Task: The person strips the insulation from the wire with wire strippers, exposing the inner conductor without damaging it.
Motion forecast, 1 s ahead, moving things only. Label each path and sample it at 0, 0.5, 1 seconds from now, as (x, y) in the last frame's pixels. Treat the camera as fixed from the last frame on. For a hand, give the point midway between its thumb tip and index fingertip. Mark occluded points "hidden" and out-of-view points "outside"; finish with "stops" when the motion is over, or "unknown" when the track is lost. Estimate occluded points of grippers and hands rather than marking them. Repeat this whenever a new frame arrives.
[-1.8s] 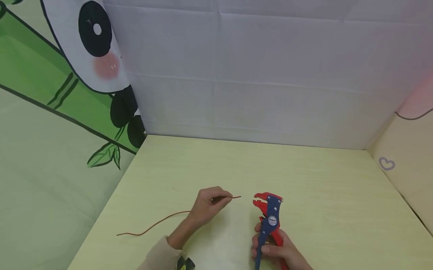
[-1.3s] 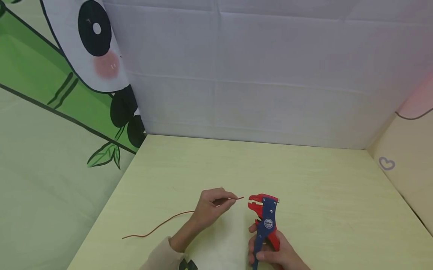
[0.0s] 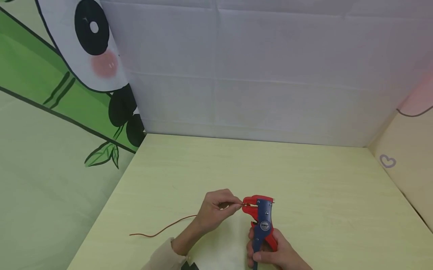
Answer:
thin red wire: (187, 217) (194, 213) (201, 207)
red and blue wire stripper: (265, 228) (269, 221) (274, 214)
left hand: (236, 205) (240, 199) (246, 194)
right hand: (244, 240) (248, 235) (254, 233)

